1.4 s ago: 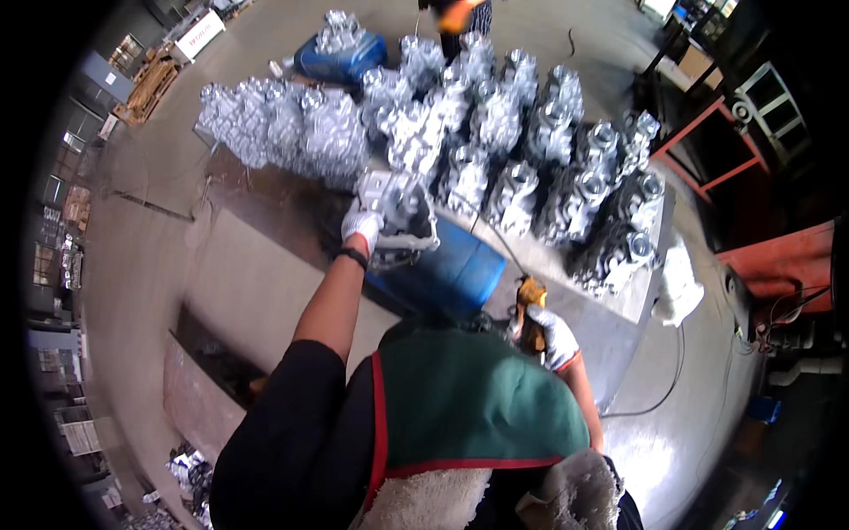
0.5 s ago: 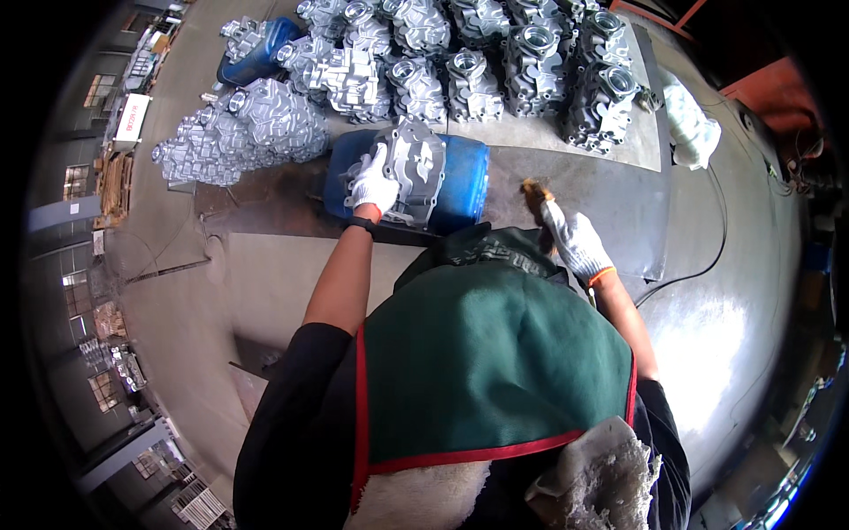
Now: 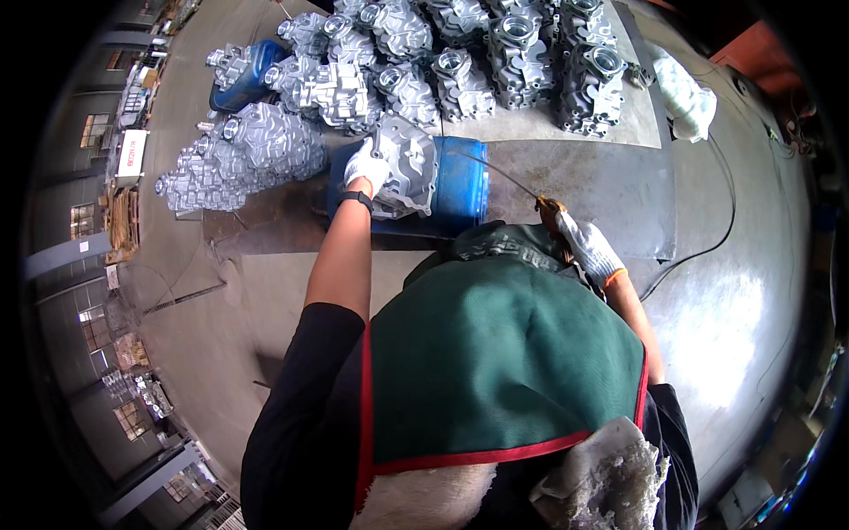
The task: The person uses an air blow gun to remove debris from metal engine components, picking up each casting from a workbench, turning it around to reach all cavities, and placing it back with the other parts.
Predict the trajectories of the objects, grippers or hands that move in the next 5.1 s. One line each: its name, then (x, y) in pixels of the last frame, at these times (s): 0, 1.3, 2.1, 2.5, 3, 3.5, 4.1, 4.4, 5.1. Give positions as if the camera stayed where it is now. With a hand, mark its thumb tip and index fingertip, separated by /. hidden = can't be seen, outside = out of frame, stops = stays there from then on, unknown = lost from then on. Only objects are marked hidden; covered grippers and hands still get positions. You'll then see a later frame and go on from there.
yellow air blow gun with long nozzle: (554, 221) (548, 203) (569, 169) (574, 172) (567, 169) (567, 176) (589, 187) (604, 183) (657, 244)
silver metal engine casting: (401, 168) (372, 147) (373, 108) (370, 102) (369, 110) (370, 130) (412, 176) (412, 171) (406, 177)
left hand: (387, 163)/(376, 141) (390, 160)/(371, 151) (374, 82)/(355, 87) (369, 76)/(359, 75) (359, 79)/(345, 91) (391, 132)/(374, 132) (433, 206)/(426, 207) (435, 199)/(426, 197) (432, 201)/(426, 194)
right hand: (559, 216)/(565, 240) (555, 199)/(554, 226) (581, 160)/(564, 187) (586, 160)/(566, 188) (580, 159)/(560, 188) (579, 163)/(554, 181) (608, 172)/(580, 187) (616, 167)/(596, 184) (664, 221)/(652, 241)

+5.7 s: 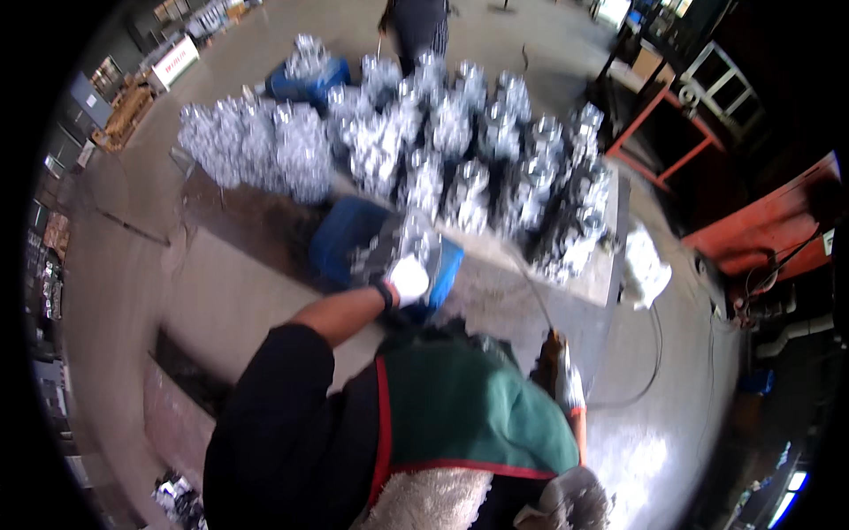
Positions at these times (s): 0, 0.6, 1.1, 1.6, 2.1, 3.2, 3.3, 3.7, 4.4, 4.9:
yellow air blow gun with long nozzle: (553, 355) (524, 328) (462, 305) (524, 302) (523, 323) (502, 287) (503, 293) (497, 331) (484, 341) (467, 313)
silver metal engine casting: (402, 253) (397, 256) (389, 251) (396, 246) (386, 231) (369, 244) (377, 250) (372, 252) (370, 247) (374, 253)
left hand: (419, 283)/(413, 281) (406, 290)/(402, 291) (377, 290)/(370, 289) (386, 280)/(383, 279) (397, 256)/(381, 242) (318, 250)/(351, 238) (316, 246)/(347, 242) (350, 240)/(344, 242) (343, 240)/(336, 236) (360, 219)/(376, 201)
right hand: (566, 342)/(539, 353) (530, 326)/(518, 348) (470, 303)/(475, 329) (527, 299)/(523, 321) (532, 323)/(512, 340) (511, 282)/(494, 301) (513, 289)/(495, 308) (503, 320)/(501, 348) (490, 346)/(490, 354) (473, 311)/(471, 337)

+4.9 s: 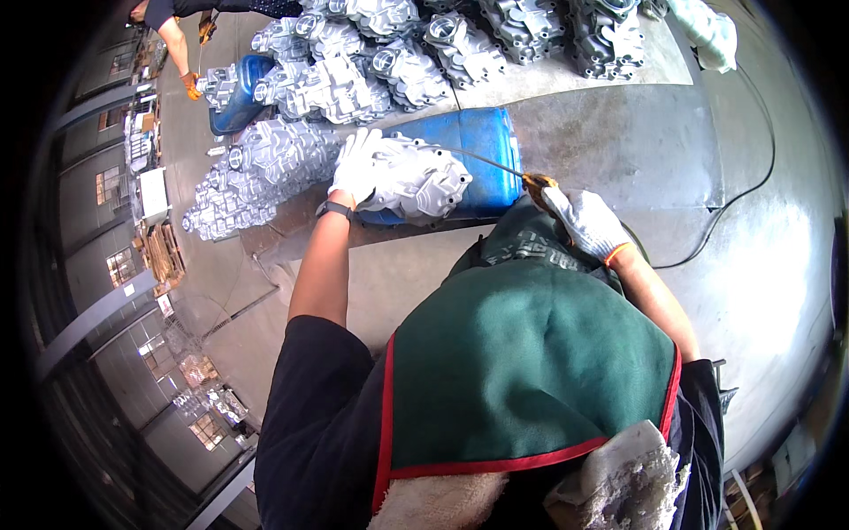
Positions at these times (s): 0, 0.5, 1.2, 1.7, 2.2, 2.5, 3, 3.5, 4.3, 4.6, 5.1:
yellow air blow gun with long nozzle: (544, 193) (510, 180) (624, 220) (582, 179) (511, 194) (469, 248) (460, 315) (468, 359) (602, 316) (631, 320) (599, 368)
silver metal engine casting: (415, 180) (414, 180) (419, 172) (390, 233) (462, 398) (477, 423) (480, 414) (483, 418) hidden hidden hidden
left hand: (376, 163)/(375, 134) (374, 165)/(349, 131) (412, 163)/(415, 161) (386, 247)/(381, 239) (450, 393)/(442, 395) (460, 424)/(465, 424) (474, 414)/(484, 414) (487, 389)/(487, 391) (405, 216)/(395, 209) (473, 38)/(474, 42) outside/(520, 8)
right hand: (547, 192)/(564, 215) (510, 183)/(525, 202) (629, 226)/(623, 239) (627, 163)/(584, 200) (486, 198)/(505, 199) (451, 259)/(473, 253) (452, 319)/(475, 314) (458, 369)/(491, 356) (607, 325)/(598, 329) (620, 334)/(619, 322) (578, 379)/(587, 370)

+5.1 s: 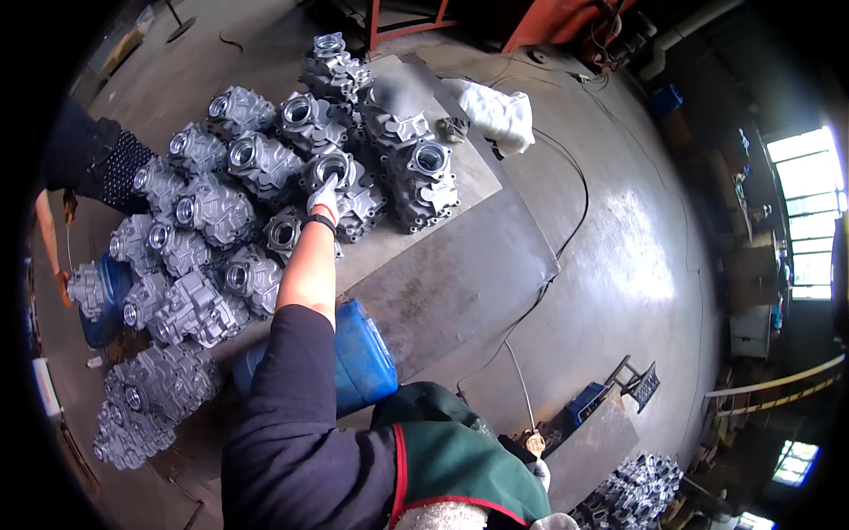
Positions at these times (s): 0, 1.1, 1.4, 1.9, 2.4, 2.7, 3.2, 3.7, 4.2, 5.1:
yellow air blow gun with long nozzle: (535, 448) (515, 324) (517, 361) (525, 340) (492, 352) (484, 345) (477, 352) (482, 351) (488, 353) (493, 356)
silver metal engine casting: (341, 189) (341, 381) (343, 386) (347, 383) (341, 380) stops
left hand: (333, 173)/(340, 183) (305, 381)/(288, 368) (291, 417)/(279, 411) (345, 385)/(317, 381) (332, 376)/(308, 383) (329, 377)/(307, 383) (328, 377)/(305, 383) (329, 377)/(304, 383) (332, 379)/(308, 384) (333, 371)/(307, 381)
right hand: (526, 465)/(527, 455) (521, 317)/(503, 323) (532, 364)/(525, 367) (531, 336)/(529, 348) (493, 338)/(488, 360) (487, 328)/(478, 347) (476, 336)/(467, 355) (483, 337)/(469, 355) (489, 335)/(482, 357) (497, 342)/(484, 354)

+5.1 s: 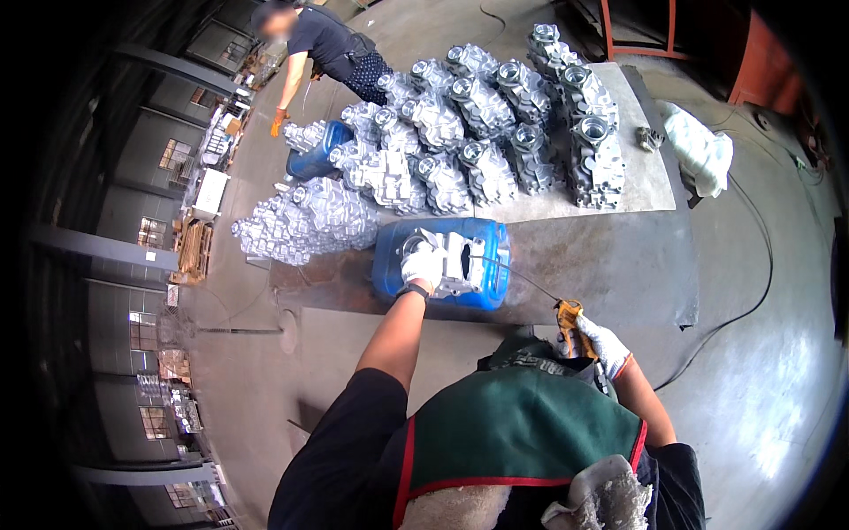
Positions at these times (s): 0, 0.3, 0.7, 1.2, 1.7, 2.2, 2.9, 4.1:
yellow air blow gun with long nozzle: (570, 326) (588, 318) (564, 331) (561, 330) (561, 328) (566, 319) (577, 296) (549, 268)
left hand: (445, 246)/(425, 246) (446, 241)/(424, 245) (439, 244)/(420, 244) (441, 246)/(421, 242) (443, 246)/(420, 246) (442, 249)/(420, 247) (454, 250)/(439, 245) (474, 259)/(470, 252)
right hand: (581, 313)/(566, 320) (597, 304)/(579, 315) (573, 318)/(556, 335) (571, 317)/(554, 335) (564, 318)/(551, 331) (573, 304)/(559, 329) (602, 296)/(588, 316) (551, 257)/(542, 281)

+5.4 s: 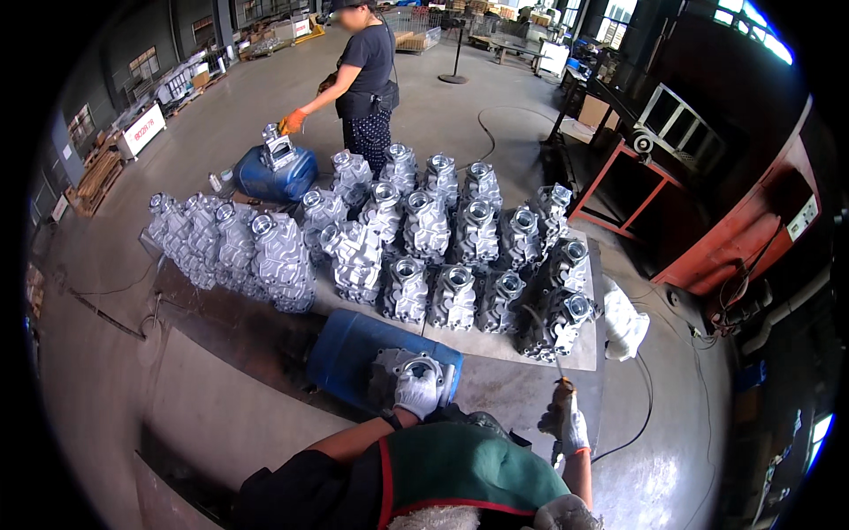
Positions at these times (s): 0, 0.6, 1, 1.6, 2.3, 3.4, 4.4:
yellow air blow gun with long nozzle: (564, 401) (599, 422) (545, 422) (566, 428) (553, 439) (527, 451) (544, 435)
left hand: (438, 380)/(431, 366) (440, 386)/(438, 370) (439, 377)/(434, 366) (449, 371)/(431, 360) (425, 370)/(404, 362) (422, 366)/(391, 354) (420, 365)/(396, 356)
right hand: (572, 392)/(551, 407) (611, 404)/(591, 418) (556, 407)/(534, 421) (584, 413)/(557, 420) (566, 424)/(545, 434) (536, 442)/(519, 463) (554, 425)/(534, 442)

